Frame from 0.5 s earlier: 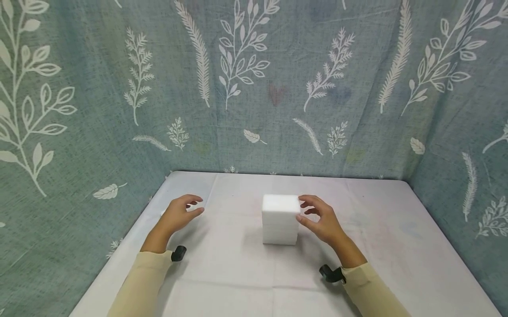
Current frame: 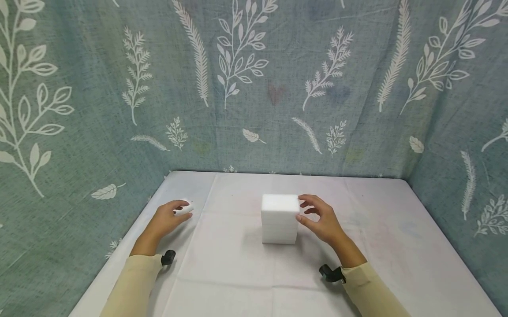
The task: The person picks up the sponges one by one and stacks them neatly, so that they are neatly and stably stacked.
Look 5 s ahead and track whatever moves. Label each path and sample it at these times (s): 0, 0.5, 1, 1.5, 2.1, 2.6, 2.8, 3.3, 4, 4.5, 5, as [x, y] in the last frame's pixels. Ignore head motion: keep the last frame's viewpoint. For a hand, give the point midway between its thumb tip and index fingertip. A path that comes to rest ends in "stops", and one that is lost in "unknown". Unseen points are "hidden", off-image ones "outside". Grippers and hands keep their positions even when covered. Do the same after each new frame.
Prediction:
white rectangular sponge: [178, 210] [178, 210] [178, 210] [176, 210] [184, 203] [195, 199] [201, 196] [213, 191] [231, 186] [244, 185] [259, 189]
left hand: [182, 208] [171, 208] [162, 212] [159, 215] [168, 208] [178, 202] [184, 200] [195, 195] [210, 190] [223, 189] [238, 193]

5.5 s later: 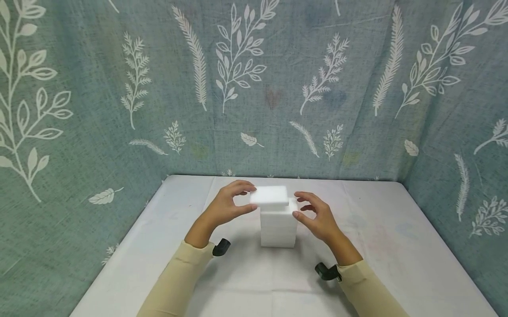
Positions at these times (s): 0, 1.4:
white rectangular sponge: [269, 195] [280, 201]
left hand: [248, 199] [258, 204]

